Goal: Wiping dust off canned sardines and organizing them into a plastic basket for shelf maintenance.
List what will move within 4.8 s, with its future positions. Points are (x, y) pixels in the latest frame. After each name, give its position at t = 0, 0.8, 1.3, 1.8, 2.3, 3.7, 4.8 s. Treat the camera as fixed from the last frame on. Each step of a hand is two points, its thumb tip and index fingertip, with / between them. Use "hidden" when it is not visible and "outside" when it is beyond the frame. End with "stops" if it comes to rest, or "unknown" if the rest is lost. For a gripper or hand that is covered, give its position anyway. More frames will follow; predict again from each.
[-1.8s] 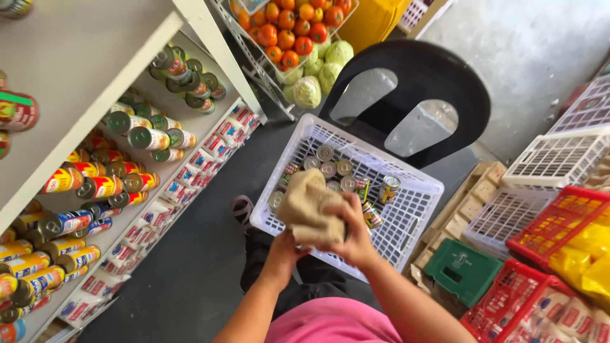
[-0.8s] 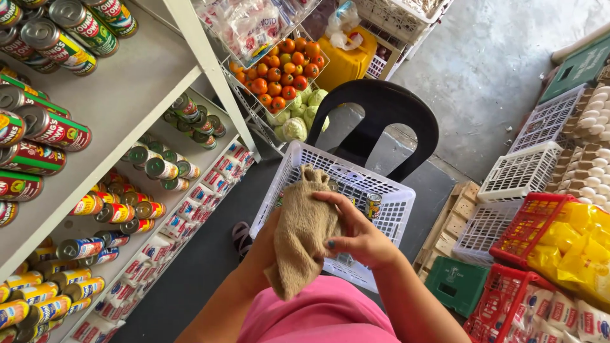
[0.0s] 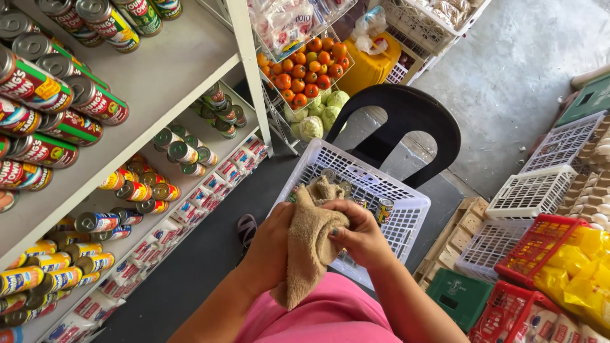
tan cloth: (309, 240) (337, 272) (341, 272) (345, 267) (358, 266) (354, 241) (273, 213)
green-labelled sardine can: hidden hidden hidden hidden (339, 286) (327, 250) (182, 158)
left hand: (314, 246)/(319, 222) (348, 290)/(354, 266) (352, 287)/(358, 265) (351, 280)/(353, 250) (352, 282)/(357, 251) (315, 236)/(302, 202) (205, 166)/(145, 137)
right hand: (330, 235)/(324, 210) (351, 284)/(347, 242) (356, 284)/(351, 246) (362, 272)/(353, 229) (357, 291)/(354, 223) (353, 245)/(357, 219) (243, 208)/(240, 165)

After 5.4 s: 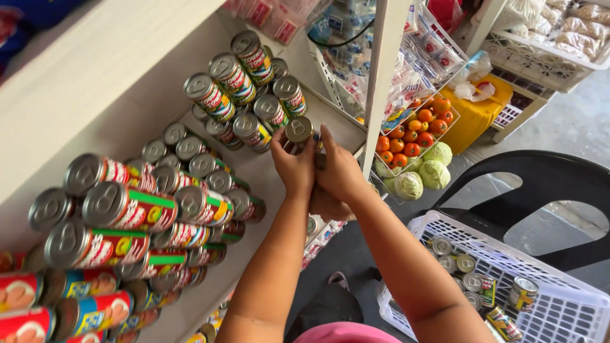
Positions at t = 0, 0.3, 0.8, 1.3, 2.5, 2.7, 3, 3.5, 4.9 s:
tan cloth: (329, 198) (332, 181) (350, 177) (468, 275) (505, 289) outside outside outside (532, 330)
green-labelled sardine can: (300, 134) (308, 119) (315, 111) stops
green and yellow sardine can: (522, 293) (522, 293) (522, 293) (522, 293) (513, 309) (511, 312) (505, 320) (515, 334) hidden
left hand: (315, 137)/(284, 126) (316, 137)/(292, 119) (345, 174)/(321, 148) (418, 269)/(415, 261) (452, 293)/(444, 279) (496, 299)/(497, 283) (501, 312)/(501, 290) (510, 326)/(504, 297) (531, 341)/(516, 306)
right hand: (314, 171)/(324, 128) (316, 148)/(321, 104) (346, 155)/(353, 134) (486, 284)/(472, 268) (511, 305)/(522, 287) outside/(560, 336) outside outside (564, 322)/(531, 298)

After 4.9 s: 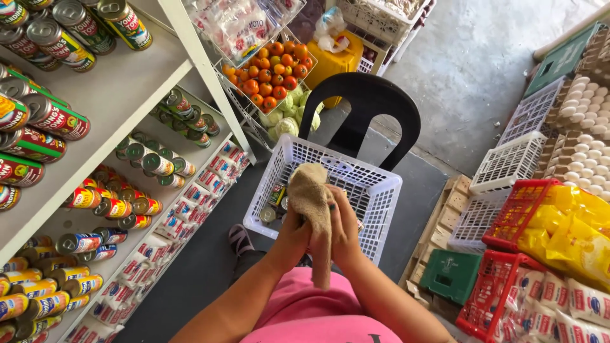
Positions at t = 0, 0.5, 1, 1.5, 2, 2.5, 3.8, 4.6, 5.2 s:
tan cloth: (313, 210) (321, 223) (324, 229) (330, 237) (319, 233) (315, 226) (345, 208) (316, 218) (301, 243)
green and yellow sardine can: hidden (304, 238) (299, 236) (301, 242) (313, 267) (308, 263) (334, 249) (308, 252) (274, 233)
left hand: (317, 221)/(312, 198) (319, 237)/(321, 219) (326, 252)/(321, 210) (326, 259)/(325, 218) (319, 247)/(323, 230) (309, 247)/(319, 224) (335, 235)/(338, 210) (301, 220)/(305, 178) (300, 235)/(266, 197)
right hand: (332, 198)/(316, 186) (337, 217)/(326, 218) (332, 242)/(340, 238) (335, 248)/(345, 234) (336, 247)/(331, 226) (317, 240)/(325, 229) (370, 212)/(355, 203) (339, 235)/(325, 192) (309, 208)/(296, 198)

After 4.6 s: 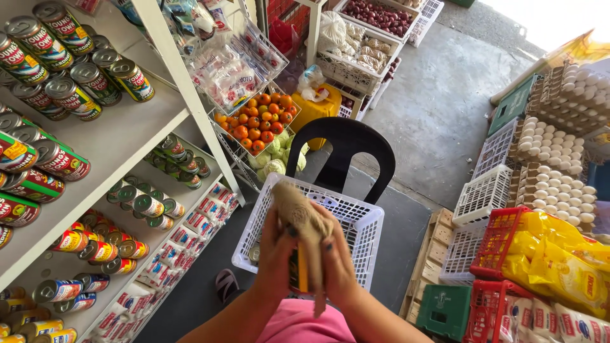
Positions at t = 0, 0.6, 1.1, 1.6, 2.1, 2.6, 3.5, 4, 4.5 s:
tan cloth: (305, 229) (294, 262) (250, 204) (166, 199) (157, 167) (149, 171) (153, 172) (155, 167) (154, 149)
green and yellow sardine can: (299, 262) (269, 238) (179, 191) (124, 132) (123, 104) (118, 102) (118, 100) (122, 92) (122, 92)
left hand: (292, 234)/(294, 198) (291, 245)/(259, 209) (193, 190)/(166, 170) (152, 136)/(120, 125) (135, 119)/(112, 106) (134, 128)/(110, 110) (137, 121)/(112, 105) (138, 116)/(118, 107) (139, 127)/(117, 113)
right hand: (325, 241)/(311, 206) (299, 227)/(287, 220) (266, 191)/(263, 184) (154, 175)/(151, 140) (140, 135)/(148, 105) (134, 133)/(140, 102) (135, 134)/(143, 100) (155, 126)/(163, 99) (159, 117)/(165, 94)

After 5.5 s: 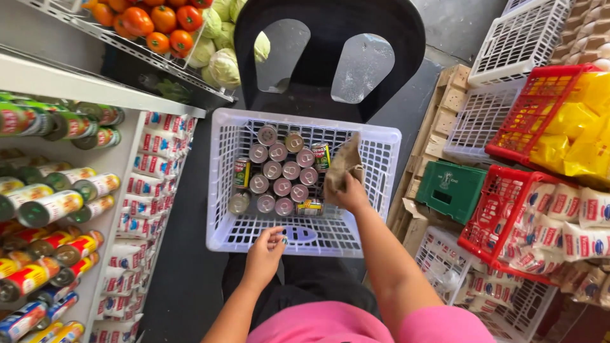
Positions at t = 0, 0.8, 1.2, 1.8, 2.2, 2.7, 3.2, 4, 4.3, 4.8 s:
tan cloth: (342, 169) (331, 177) (315, 230) (307, 304) outside outside outside (289, 336) outside (293, 314)
yellow-labelled sardine can: hidden hidden hidden (300, 276) (301, 296) (320, 322) (275, 298) (276, 283) (270, 283) (257, 283)
left hand: (284, 245)/(282, 230) (293, 245)/(288, 228) (335, 261)/(313, 223) (311, 299)/(296, 274) (324, 337)/(303, 301) outside/(311, 301) (256, 302)/(265, 271) (253, 282)/(275, 265) (252, 282)/(270, 270) (253, 295)/(268, 278)
right hand: (337, 188)/(344, 175) (327, 182)/(333, 161) (318, 257)/(328, 236) outside/(303, 336) outside outside outside outside outside (309, 340)/(293, 323)

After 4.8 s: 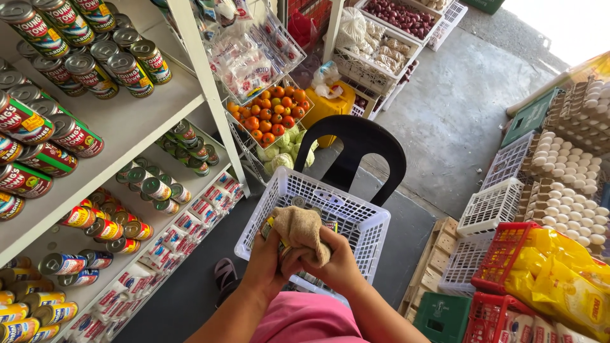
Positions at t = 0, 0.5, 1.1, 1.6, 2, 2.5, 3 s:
tan cloth: (302, 233) (302, 241) (304, 246) (300, 243) (298, 243) (303, 239) (295, 244)
left hand: (279, 223)/(290, 221) (280, 229)/(283, 225) (286, 237)/(279, 230) (286, 231)/(287, 225) (286, 233)/(287, 226) (283, 232)/(295, 235) (280, 231)/(287, 228)
right hand: (305, 260)/(300, 238) (304, 265)/(301, 242) (304, 273)/(293, 248) (307, 277)/(291, 244) (301, 282)/(291, 235) (300, 262)/(299, 240) (293, 283)/(288, 245)

